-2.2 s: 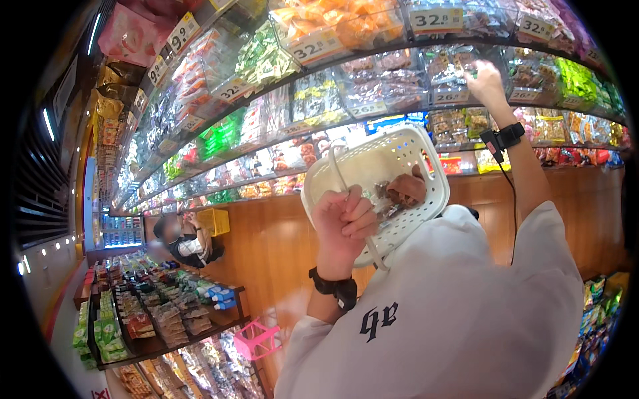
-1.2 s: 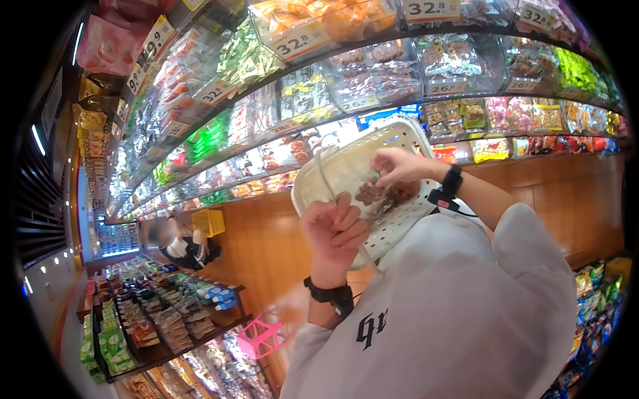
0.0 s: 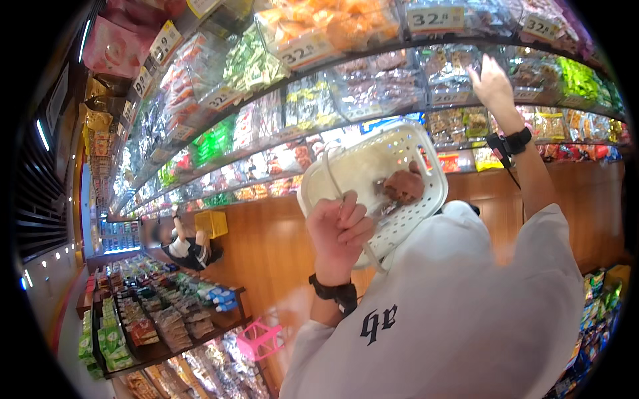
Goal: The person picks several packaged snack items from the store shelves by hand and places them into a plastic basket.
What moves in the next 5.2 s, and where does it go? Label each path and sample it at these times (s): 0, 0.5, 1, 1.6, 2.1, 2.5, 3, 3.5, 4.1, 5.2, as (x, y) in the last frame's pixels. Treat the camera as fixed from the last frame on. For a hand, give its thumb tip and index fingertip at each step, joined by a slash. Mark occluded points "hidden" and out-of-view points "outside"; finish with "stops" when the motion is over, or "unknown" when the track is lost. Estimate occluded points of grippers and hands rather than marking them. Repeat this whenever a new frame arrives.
white plastic shopping basket: (375, 188) (392, 183) (367, 198) (392, 197) (368, 225) (375, 213) (351, 209) (279, 319) (292, 269) (375, 221)
clear packet of brown snacks: hidden (390, 194) (387, 182) (454, 88) hidden hidden hidden hidden hidden hidden
clear packet of brown snacks: hidden hidden hidden hidden hidden hidden hidden hidden (359, 194) (437, 73)
left hand: (337, 202)/(339, 219) (354, 196)/(354, 214) (331, 205)/(332, 222) (346, 208)/(347, 228) (327, 237)/(330, 255) (334, 223)/(339, 242) (348, 224)/(348, 244) (290, 316)/(294, 328) (275, 264)/(277, 279) (332, 229)/(335, 248)
right hand: (469, 69)/(480, 62) (400, 209)/(389, 201) (393, 173)/(381, 171) (459, 87)/(455, 77) (442, 36)/(443, 27) (438, 96)/(435, 91) (387, 200)/(378, 187) (372, 235)/(375, 234) (379, 185)/(375, 180) (432, 75)/(444, 66)

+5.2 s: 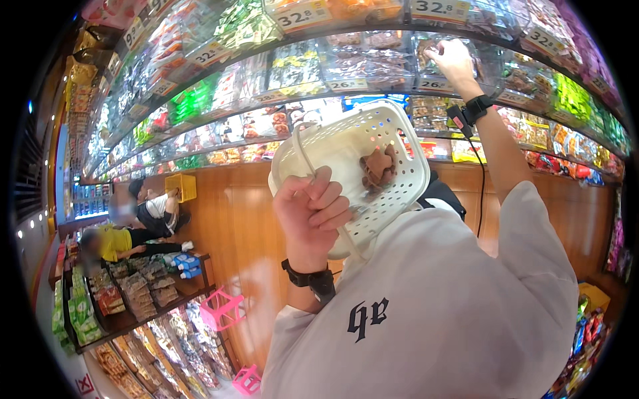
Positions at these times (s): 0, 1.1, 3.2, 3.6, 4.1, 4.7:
white plastic shopping basket: (351, 175) (315, 187) (320, 167) (278, 243) (284, 333) (287, 346)
left hand: (305, 178)/(307, 199) (290, 192)/(295, 212) (277, 182)/(284, 198) (284, 230)/(292, 251) (271, 314)/(288, 319) (279, 334)/(296, 335)
right hand: (424, 55)/(438, 50) (345, 228)/(352, 216) (485, 77)/(493, 76) (478, 73)/(484, 63) (421, 151)/(416, 113) (322, 276)/(304, 267)

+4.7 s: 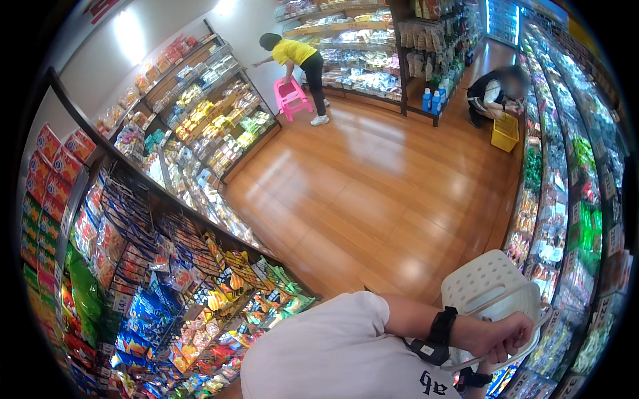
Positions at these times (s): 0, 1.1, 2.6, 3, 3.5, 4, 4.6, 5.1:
white plastic shopping basket: (491, 304) (487, 313) (482, 303) (478, 300) (477, 289) (523, 275) (555, 378) outside
clear packet of dark brown snacks: hidden hidden hidden hidden hidden (511, 337) outside outside
left hand: (526, 336)/(512, 343) (522, 340)/(510, 346) (520, 334)/(506, 339) (517, 329)/(504, 333) (519, 311)/(506, 316) (548, 289)/(536, 291) (574, 356)/(571, 352) (556, 386)/(551, 385)
right hand: (485, 325)/(497, 309) (488, 322)/(496, 309) (478, 323)/(483, 315) (477, 318)/(481, 311) (485, 315)/(488, 309) (512, 334)/(514, 331) outside outside

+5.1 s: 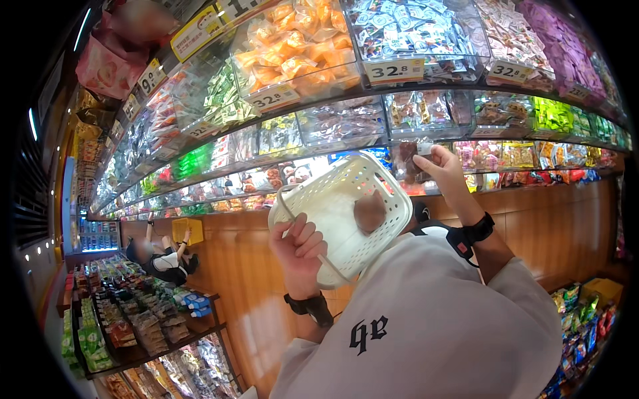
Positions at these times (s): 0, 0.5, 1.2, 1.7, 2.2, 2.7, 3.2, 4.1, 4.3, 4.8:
white plastic shopping basket: (341, 214) (320, 245) (306, 265) (295, 280) (306, 291) (317, 381) (319, 391) (309, 375) (302, 371) (283, 352)
clear packet of dark brown snacks: (410, 162) (456, 107) hidden hidden hidden hidden hidden hidden hidden hidden
left hand: (290, 221)/(293, 236) (274, 256)/(279, 269) (269, 278)/(275, 291) (269, 285)/(274, 296) (272, 324)/(281, 331) outside (285, 392)/(278, 383) (243, 397)/(240, 391) outside outside
right hand: (419, 162)/(417, 154) (454, 115)/(456, 96) (434, 96)/(441, 94) (412, 112)/(436, 106) (341, 240)/(339, 232) (319, 334)/(320, 330) (296, 377)/(298, 375) (288, 372)/(289, 369) (280, 368)/(283, 366) (268, 342)/(269, 340)

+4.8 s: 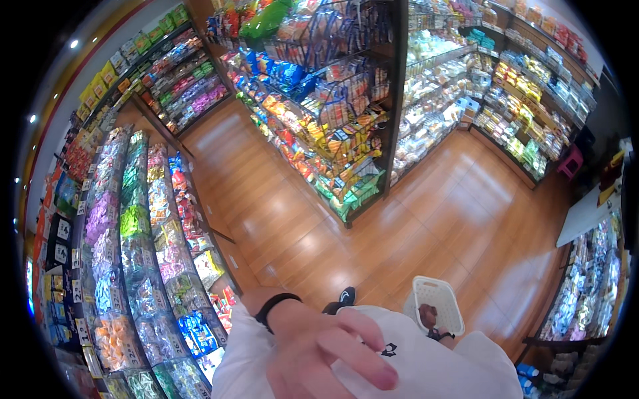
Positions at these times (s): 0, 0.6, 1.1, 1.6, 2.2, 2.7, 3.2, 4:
white plastic shopping basket: (437, 307) (419, 311) (417, 308) (416, 316) (415, 311) (414, 307) (414, 302) (397, 237)
left hand: outside outside (136, 332)/(122, 307) unknown
right hand: (438, 331)/(437, 332) (427, 338)/(428, 339) (425, 337)/(427, 337) (432, 321)/(433, 322) (412, 283)/(414, 284) (415, 305)/(418, 305) (429, 328)/(429, 330) (400, 255)/(401, 258)

